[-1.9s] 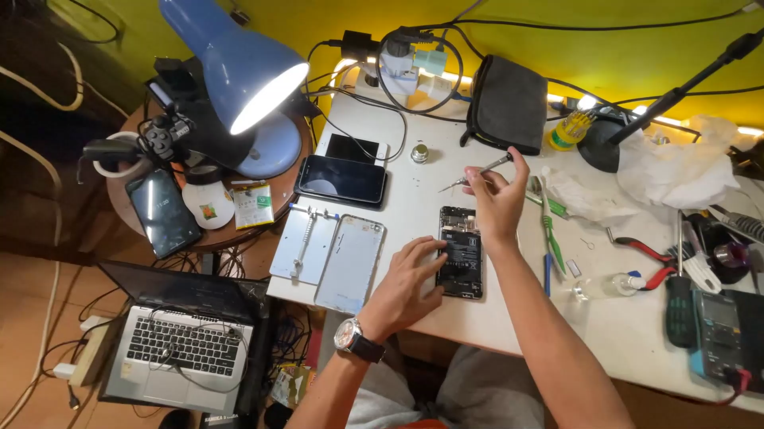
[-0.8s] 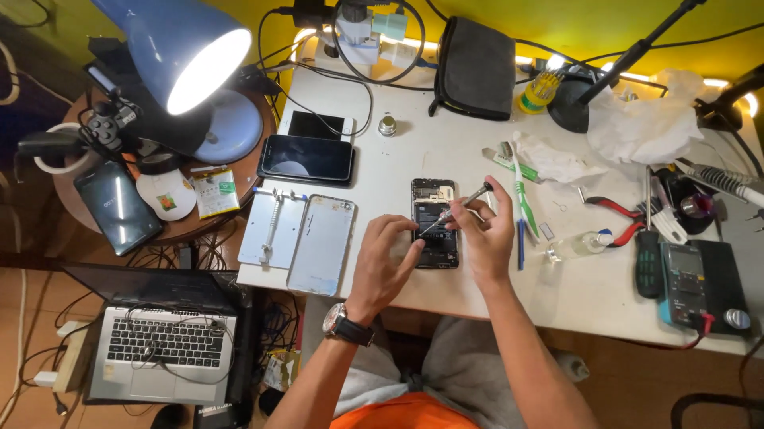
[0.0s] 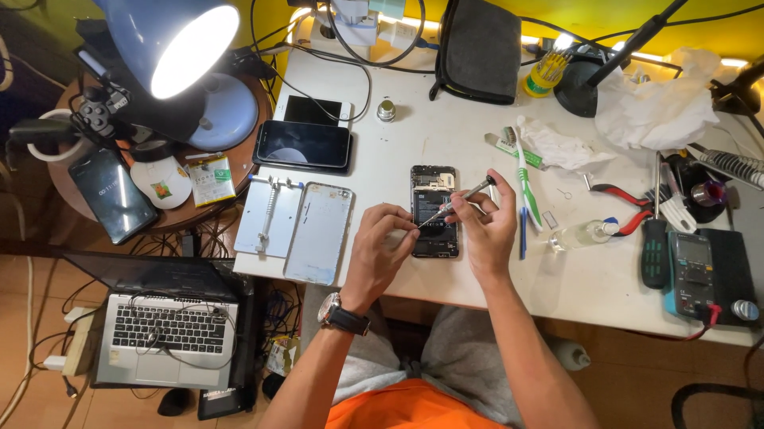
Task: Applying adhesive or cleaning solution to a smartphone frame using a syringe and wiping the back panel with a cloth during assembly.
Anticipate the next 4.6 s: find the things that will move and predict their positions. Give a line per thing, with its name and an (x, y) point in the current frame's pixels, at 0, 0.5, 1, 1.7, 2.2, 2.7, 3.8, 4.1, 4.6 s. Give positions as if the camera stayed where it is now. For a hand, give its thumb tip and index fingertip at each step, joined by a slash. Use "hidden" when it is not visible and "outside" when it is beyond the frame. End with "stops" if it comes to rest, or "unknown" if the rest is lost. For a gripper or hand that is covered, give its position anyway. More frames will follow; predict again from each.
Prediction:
silver precision screwdriver: (456, 203) (455, 203) (454, 202) (452, 206) (451, 206) (452, 206) (472, 224) (472, 242) (467, 241)
left hand: (416, 230)/(416, 227) (413, 230)/(411, 231) (411, 228)/(410, 228) (409, 226)/(406, 225) (407, 226)/(405, 225) (407, 224)/(406, 224) (417, 241)/(419, 217) stops
right hand: (459, 200)/(491, 172) (456, 201)/(489, 173) (454, 202)/(488, 175) (455, 202)/(489, 180) (454, 201)/(487, 181) (455, 201)/(487, 181) (467, 229)/(510, 188) (462, 249)/(489, 215) (457, 250)/(483, 217)

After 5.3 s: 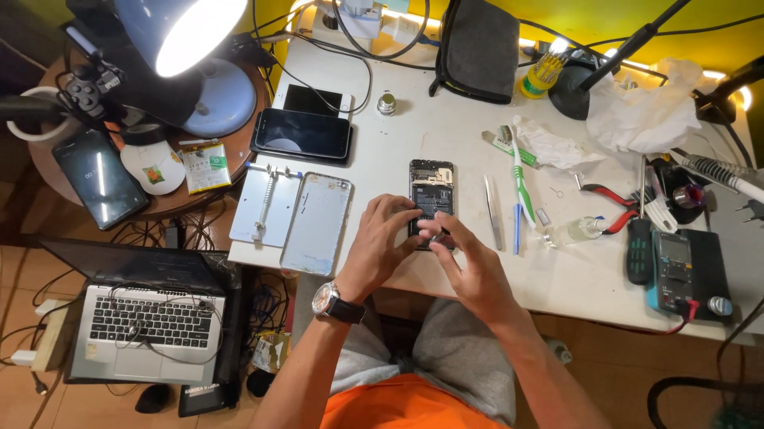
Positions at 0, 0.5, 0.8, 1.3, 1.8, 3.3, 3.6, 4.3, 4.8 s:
silver precision screwdriver: (439, 236) (441, 243) (440, 245) (445, 241) (464, 216) (440, 140) (441, 187) (459, 196) (457, 198)
left hand: (421, 239)/(423, 214) (422, 238)/(424, 215) (423, 239)/(424, 215) (422, 239)/(426, 216) (422, 240)/(423, 218) (402, 214)/(398, 202) (402, 214)/(399, 203) (398, 216)/(397, 211) (403, 218)/(396, 215)
right hand: (426, 246)/(434, 210) (423, 249)/(436, 229) (423, 248)/(429, 228) (431, 249)/(441, 227) (445, 224)/(483, 183) (433, 137)/(474, 117) (435, 186)/(470, 157) (453, 195)/(491, 172) (453, 196)/(491, 172)

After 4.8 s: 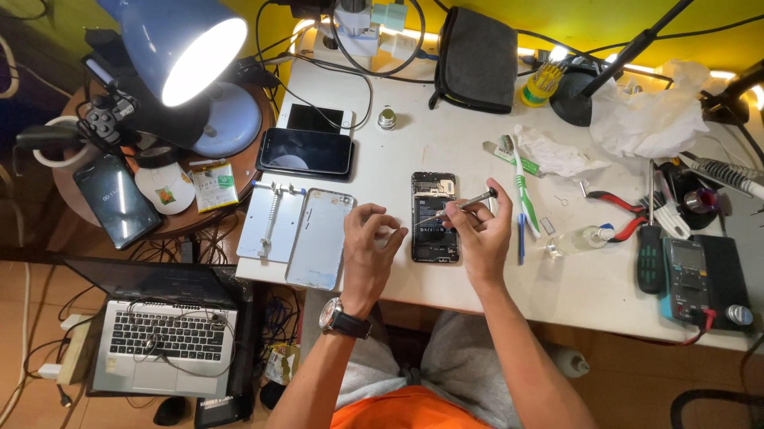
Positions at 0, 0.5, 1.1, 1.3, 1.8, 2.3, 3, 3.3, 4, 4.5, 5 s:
silver precision screwdriver: (457, 209) (470, 205) (468, 207) (472, 204) (465, 208) (464, 208) (465, 208) (465, 209) (460, 214) (458, 209) (485, 233)
left hand: (404, 230)/(397, 228) (426, 215)/(422, 215) (421, 218)/(424, 213) (418, 214)/(422, 207) (418, 220)/(420, 204) (420, 221)/(422, 209) (417, 223)/(421, 205) (417, 224)/(420, 205) (416, 225)/(420, 207) (417, 225)/(420, 207) (414, 230)/(413, 201)
right hand: (452, 208)/(490, 182) (468, 202)/(507, 181) (466, 207)/(503, 182) (468, 206)/(504, 184) (462, 207)/(499, 184) (463, 207)/(499, 184) (461, 207)/(499, 184) (461, 207)/(498, 184) (451, 219)/(498, 186) (450, 217)/(495, 177) (473, 242)/(510, 202)

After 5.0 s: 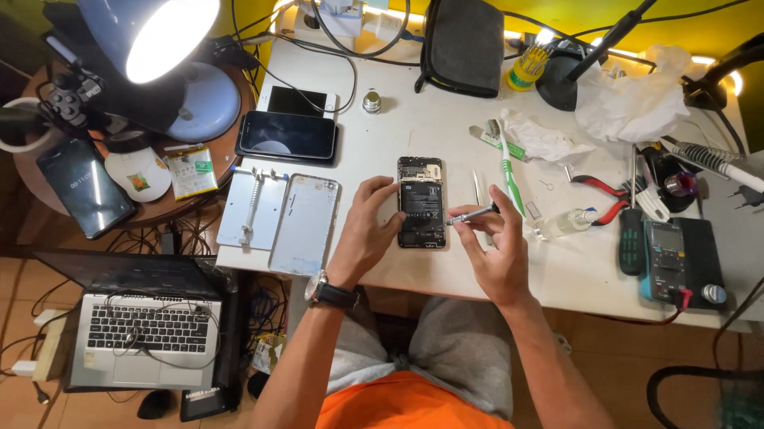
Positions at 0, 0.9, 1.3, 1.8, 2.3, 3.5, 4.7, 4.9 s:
silver precision screwdriver: (470, 216) (465, 237) (458, 236) (456, 238) (455, 230) (460, 234) (419, 195) (434, 191)
left hand: (399, 214)/(398, 185) (410, 233)/(409, 202) (410, 234)/(409, 203) (412, 235)/(410, 202) (412, 235)/(408, 198) (411, 234)/(412, 205) (349, 214)/(357, 178) (384, 223)/(388, 195)
right hand: (459, 226)/(496, 184) (457, 246)/(476, 211) (442, 243)/(461, 215) (440, 245)/(460, 217) (447, 242)/(454, 208) (444, 244)/(457, 216) (408, 193)/(446, 159) (424, 187)/(466, 160)

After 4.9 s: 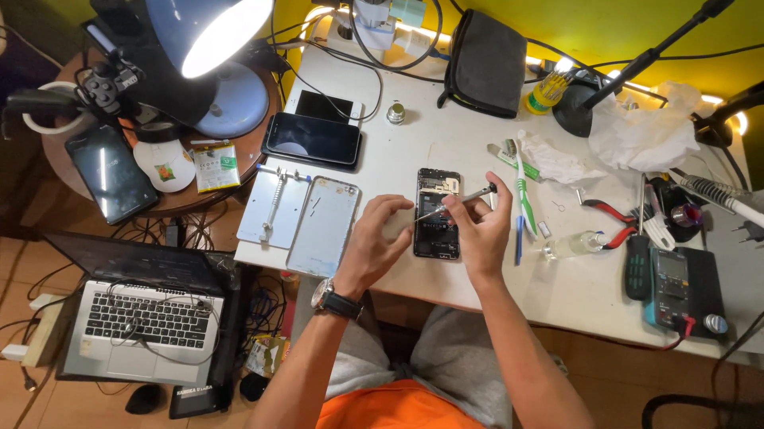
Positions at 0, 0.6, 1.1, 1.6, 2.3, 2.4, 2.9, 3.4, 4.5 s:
silver precision screwdriver: (456, 203) (460, 211) (465, 214) (462, 215) (444, 224) (445, 222) (462, 217) (458, 218) (470, 229)
left hand: (406, 230)/(412, 203) (425, 230)/(427, 225) (417, 226)/(414, 219) (420, 228)/(418, 221) (415, 231)/(417, 224) (417, 232)/(417, 225) (421, 232)/(414, 227) (419, 231)/(413, 229) (415, 232)/(421, 221)
right hand: (447, 197)/(488, 175) (456, 203)/(490, 184) (465, 210)/(497, 194) (461, 212)/(492, 197) (433, 232)/(454, 203) (435, 230)/(458, 200) (455, 223)/(497, 191) (451, 224)/(493, 192) (460, 233)/(498, 196)

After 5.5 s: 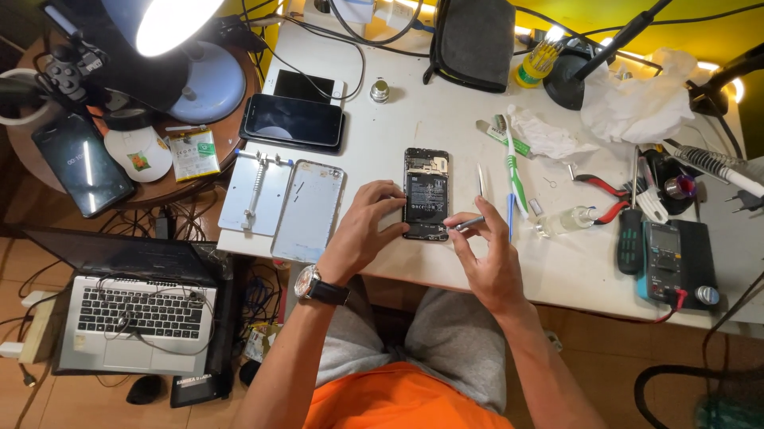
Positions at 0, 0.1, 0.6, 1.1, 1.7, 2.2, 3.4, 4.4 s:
silver precision screwdriver: (466, 224) (462, 226) (445, 230) (451, 228) (451, 225) (452, 227) (478, 206) (417, 106)
left hand: (408, 228)/(408, 201) (408, 228)/(407, 201) (409, 227)/(408, 202) (411, 228)/(408, 202) (412, 230)/(413, 207) (411, 229)/(414, 207) (413, 230)/(421, 198) (423, 233)/(423, 198)
right hand: (452, 234)/(478, 196) (450, 236)/(473, 199) (433, 242)/(435, 209) (436, 234)/(450, 203) (437, 235)/(447, 203) (438, 233)/(452, 207) (473, 205)/(527, 173) (414, 100)/(436, 88)

